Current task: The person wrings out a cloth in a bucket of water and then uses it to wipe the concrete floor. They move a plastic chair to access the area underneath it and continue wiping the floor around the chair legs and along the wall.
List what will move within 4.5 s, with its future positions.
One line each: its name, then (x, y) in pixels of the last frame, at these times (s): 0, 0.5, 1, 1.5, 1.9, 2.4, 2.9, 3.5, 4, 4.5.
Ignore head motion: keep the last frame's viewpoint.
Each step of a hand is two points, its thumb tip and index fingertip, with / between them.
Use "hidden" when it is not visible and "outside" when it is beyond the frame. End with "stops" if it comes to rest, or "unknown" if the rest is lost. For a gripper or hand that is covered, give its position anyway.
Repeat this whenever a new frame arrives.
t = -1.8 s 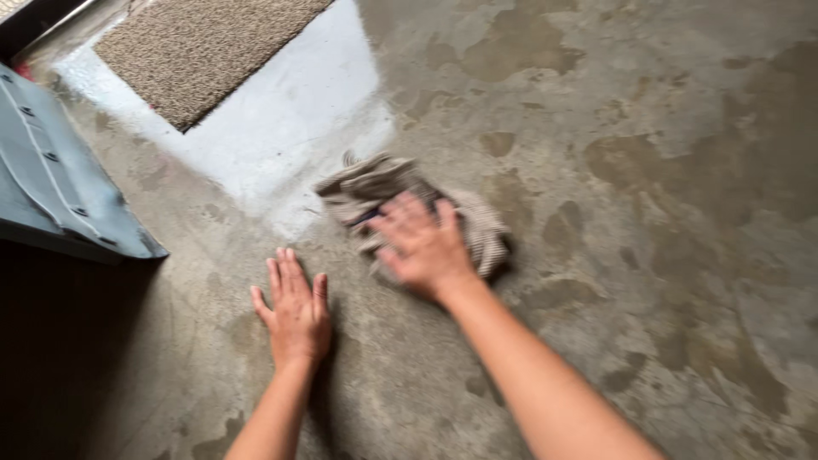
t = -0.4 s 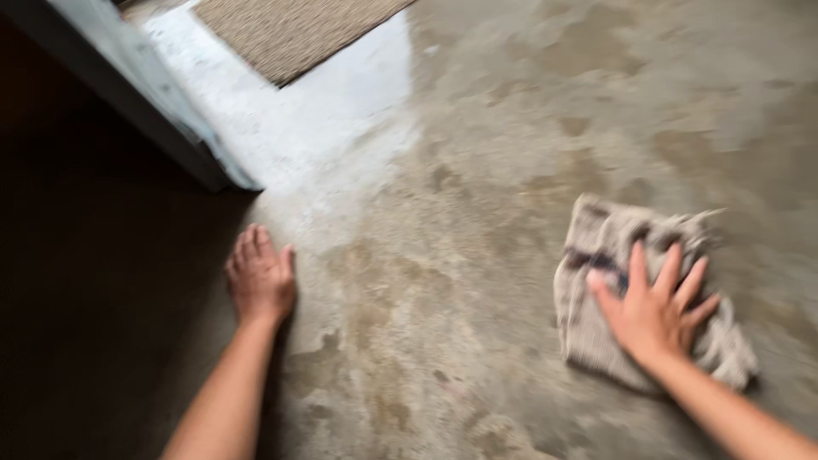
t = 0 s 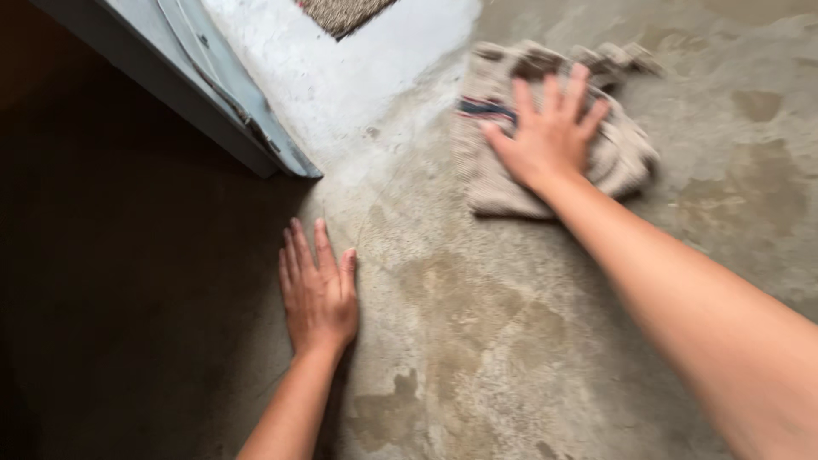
beige cloth with dark stripe: (552, 130) (385, 199) (685, 400) (661, 292) (437, 252) outside outside outside outside outside
left hand: (349, 251)/(312, 217) (356, 250)/(291, 209) (357, 246)/(309, 215) (376, 255)/(325, 219) (371, 253)/(325, 213) (382, 229)/(355, 200) (719, 313)/(694, 268) outside outside outside
right hand: (485, 131)/(521, 84) (339, 231)/(329, 186) (673, 450)/(637, 379) (593, 299)/(619, 229) (406, 294)/(377, 246) outside outside/(670, 421) outside outside outside/(682, 451)

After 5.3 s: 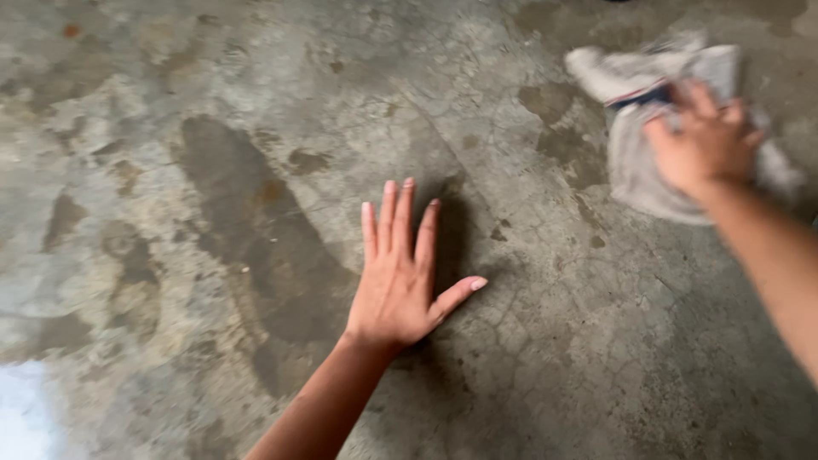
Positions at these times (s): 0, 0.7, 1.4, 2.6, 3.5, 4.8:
beige cloth with dark stripe: (684, 128) (571, 355) hidden outside hidden outside
left hand: (483, 281)/(427, 199) (498, 279)/(443, 222) unknown
right hand: (654, 120)/(673, 97) (518, 361)/(514, 308) unknown

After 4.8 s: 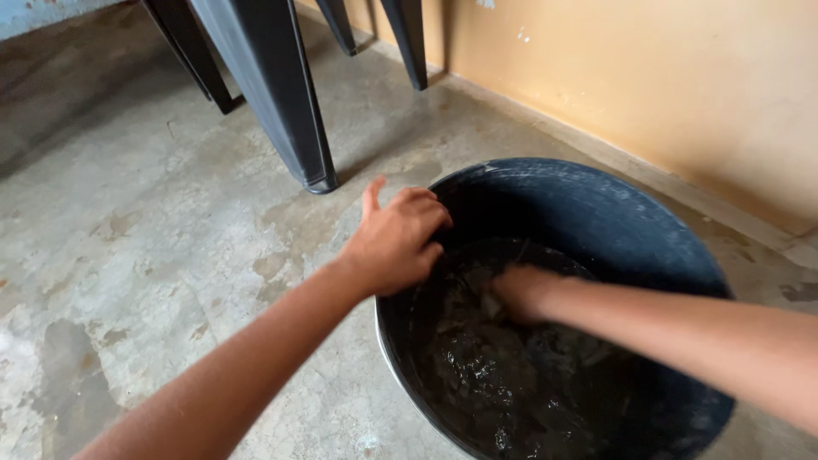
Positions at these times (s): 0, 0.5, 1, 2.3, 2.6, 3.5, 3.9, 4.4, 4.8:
beige cloth with dark stripe: (501, 300) hidden hidden (552, 261) (552, 293) (511, 279) (516, 319) (534, 288) (542, 281)
left hand: (440, 250)/(448, 227) (432, 261)/(443, 247) (434, 261)/(444, 248) (579, 223)/(585, 231) (600, 276)/(607, 298) (545, 251)/(543, 290) (584, 302)/(570, 342) (514, 329)/(519, 271) (524, 253)/(537, 223)
right hand: (518, 313)/(496, 299) (507, 317)/(500, 311) (493, 335)/(490, 330) (627, 131)/(513, 163) (542, 203)/(533, 165) (582, 274)/(563, 167) (558, 253)/(551, 234) (601, 284)/(568, 264) (548, 340)/(566, 332)

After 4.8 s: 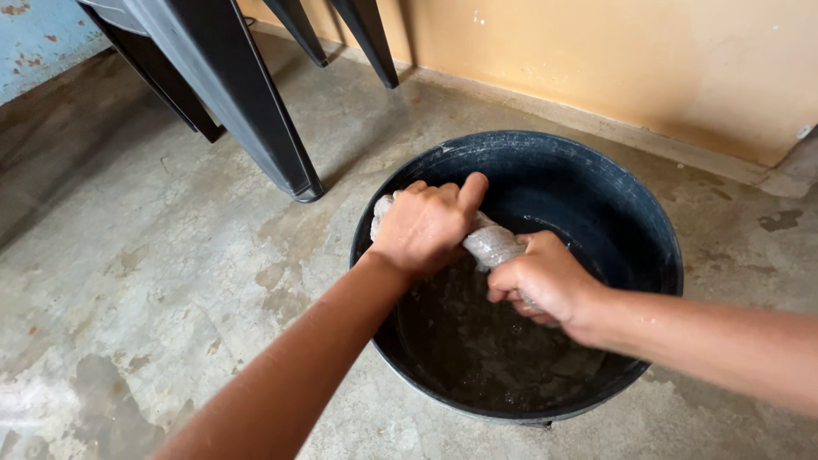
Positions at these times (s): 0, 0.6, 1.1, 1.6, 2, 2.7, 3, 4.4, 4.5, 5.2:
beige cloth with dark stripe: (483, 243) (478, 235) (466, 270) (443, 270) (425, 288) (451, 283) (449, 262) (465, 244) (454, 243) (464, 271)
left hand: (467, 222)/(471, 194) (479, 271)/(439, 243) (452, 211)/(484, 245) (480, 202)/(492, 224) (473, 296)/(456, 278) (492, 269)/(465, 261) (481, 203)/(487, 248) (493, 249)/(470, 217) (487, 222)/(466, 214) (508, 203)/(538, 258)
right hand: (494, 292)/(507, 283) (482, 223)/(480, 236) (478, 295)/(447, 259) (499, 256)/(500, 161) (522, 245)/(484, 218) (503, 281)/(478, 221) (503, 292)/(501, 169) (499, 251)/(474, 191) (500, 237)/(486, 165) (503, 207)/(499, 187)

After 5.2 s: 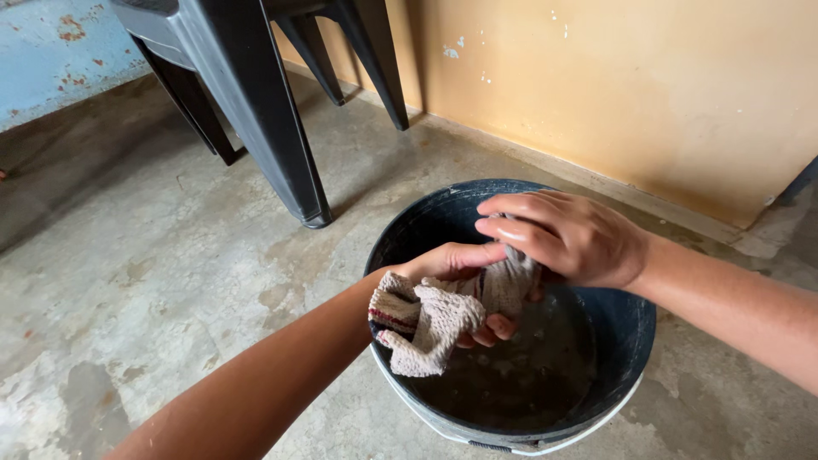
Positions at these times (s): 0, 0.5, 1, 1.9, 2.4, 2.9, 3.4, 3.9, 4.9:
beige cloth with dark stripe: (460, 300) (460, 323) (443, 296) (506, 279) (337, 247) (273, 410) stops
dark blue patterned bucket: (511, 314) (511, 314) (511, 314) (511, 314) (511, 314) (508, 312) (560, 321) outside outside
left hand: (503, 240)/(530, 292) (540, 284)/(530, 316) (469, 303)/(448, 277) (458, 290)/(486, 250) (336, 262)/(319, 231) (316, 274)/(310, 282) (423, 255)/(433, 275) (765, 285)/(721, 295) (508, 290)/(498, 244)
right hand: (500, 243)/(495, 224) (503, 245)/(487, 236) (488, 269)/(485, 264) (513, 310)/(505, 289) (389, 241)/(346, 170) (333, 317)/(350, 307) (382, 316)/(398, 313) (696, 328)/(684, 324) outside/(801, 278)

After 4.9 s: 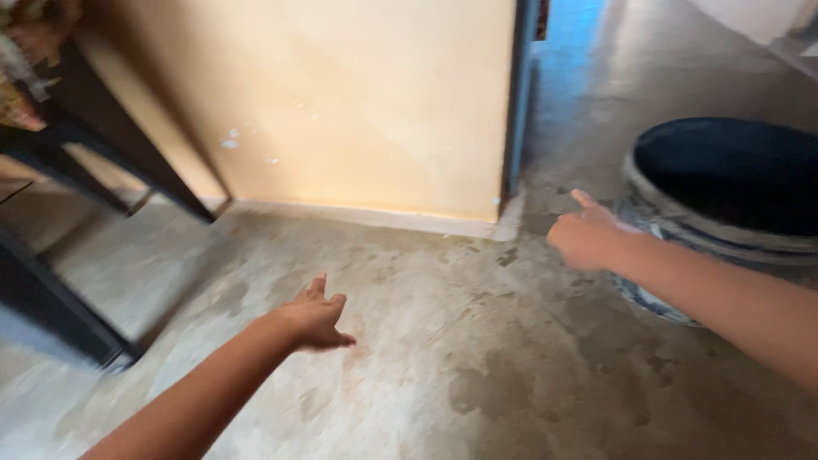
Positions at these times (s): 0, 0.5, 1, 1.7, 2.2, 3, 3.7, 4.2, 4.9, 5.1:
beige cloth with dark stripe: outside outside outside outside (37, 362) (41, 384) outside outside (51, 332) (157, 418)
left hand: (353, 343)/(339, 298) (178, 458)/(172, 428) outside outside outside outside outside outside outside outside
right hand: (580, 250)/(570, 253) (306, 378)/(305, 378) outside outside (11, 374)/(26, 335) outside outside outside (144, 270)/(127, 273) (179, 280)/(178, 282)

